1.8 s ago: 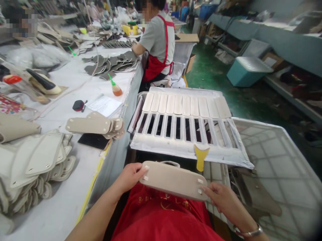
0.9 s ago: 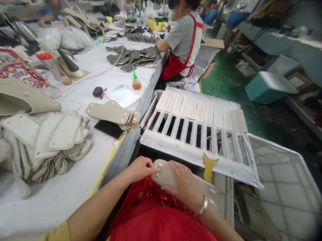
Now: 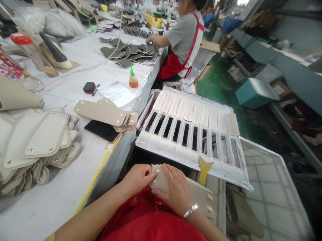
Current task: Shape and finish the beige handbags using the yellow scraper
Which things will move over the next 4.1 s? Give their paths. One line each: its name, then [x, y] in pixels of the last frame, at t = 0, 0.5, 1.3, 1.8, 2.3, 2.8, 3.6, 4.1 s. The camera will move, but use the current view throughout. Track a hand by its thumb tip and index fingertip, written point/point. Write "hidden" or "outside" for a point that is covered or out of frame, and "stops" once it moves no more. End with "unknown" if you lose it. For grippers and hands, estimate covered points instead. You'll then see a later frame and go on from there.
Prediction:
beige handbag: [182, 190] [182, 189] [181, 193] [182, 190] [179, 187] [182, 193] [180, 191] [175, 187]
left hand: [156, 173]/[149, 180] [156, 173]/[148, 179] [155, 174]/[148, 180] [155, 173]/[150, 170] [153, 173]/[151, 168] [161, 177]/[161, 170] [156, 178]/[159, 166] [156, 173]/[159, 167]
right hand: [155, 190]/[162, 167] [154, 187]/[157, 168] [153, 187]/[157, 169] [153, 190]/[158, 166] [150, 189]/[155, 164] [151, 191]/[156, 165] [150, 188]/[153, 167] [174, 188]/[180, 170]

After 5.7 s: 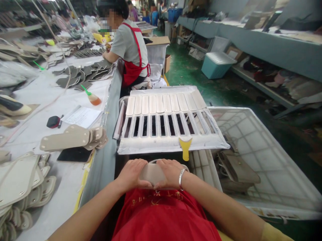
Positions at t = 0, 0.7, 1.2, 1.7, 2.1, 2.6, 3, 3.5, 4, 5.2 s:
left hand: [151, 188]/[148, 165] [148, 176]/[147, 164] [138, 186]/[144, 166] [139, 185]/[143, 165] [141, 184]/[144, 162] [141, 180]/[142, 158] [142, 182]/[140, 156] [140, 184]/[141, 161] [139, 181]/[141, 158] [136, 166]/[138, 163]
right hand: [155, 189]/[158, 167] [150, 186]/[152, 165] [147, 188]/[144, 166] [148, 186]/[145, 167] [148, 186]/[147, 166] [146, 182]/[149, 161] [147, 173]/[149, 163] [144, 167]/[150, 167] [145, 163]/[150, 165] [145, 159]/[152, 165]

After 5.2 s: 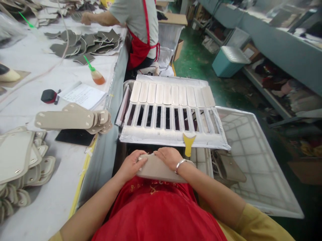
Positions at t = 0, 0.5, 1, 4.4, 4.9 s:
beige handbag: [161, 168] [165, 170] [161, 169] [121, 232] outside
left hand: [145, 158]/[147, 156] [171, 186]/[172, 159] [186, 189]/[189, 161] outside/[122, 223] unknown
right hand: [155, 152]/[160, 158] [174, 165]/[175, 163] [184, 169]/[178, 175] [133, 185]/[136, 168] unknown

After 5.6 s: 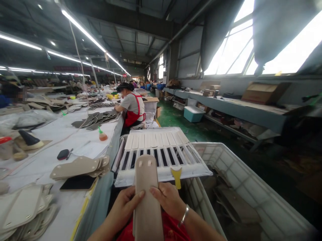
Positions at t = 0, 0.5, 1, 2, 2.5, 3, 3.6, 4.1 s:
beige handbag: [147, 199] [150, 207] [152, 217] [166, 216] [190, 203] [194, 187] [180, 178] [170, 180]
left hand: [144, 192]/[148, 194] [148, 208]/[140, 217] [149, 212]/[149, 220] outside [168, 223]/[161, 232] [179, 208]/[177, 205] [166, 177]/[166, 176] [150, 168]/[151, 166]
right hand: [151, 187]/[159, 198] [154, 188]/[160, 200] [155, 202]/[157, 208] [175, 212]/[173, 222] [211, 194]/[196, 195] [216, 182]/[211, 179] [187, 161]/[183, 178] [186, 178]/[179, 180]

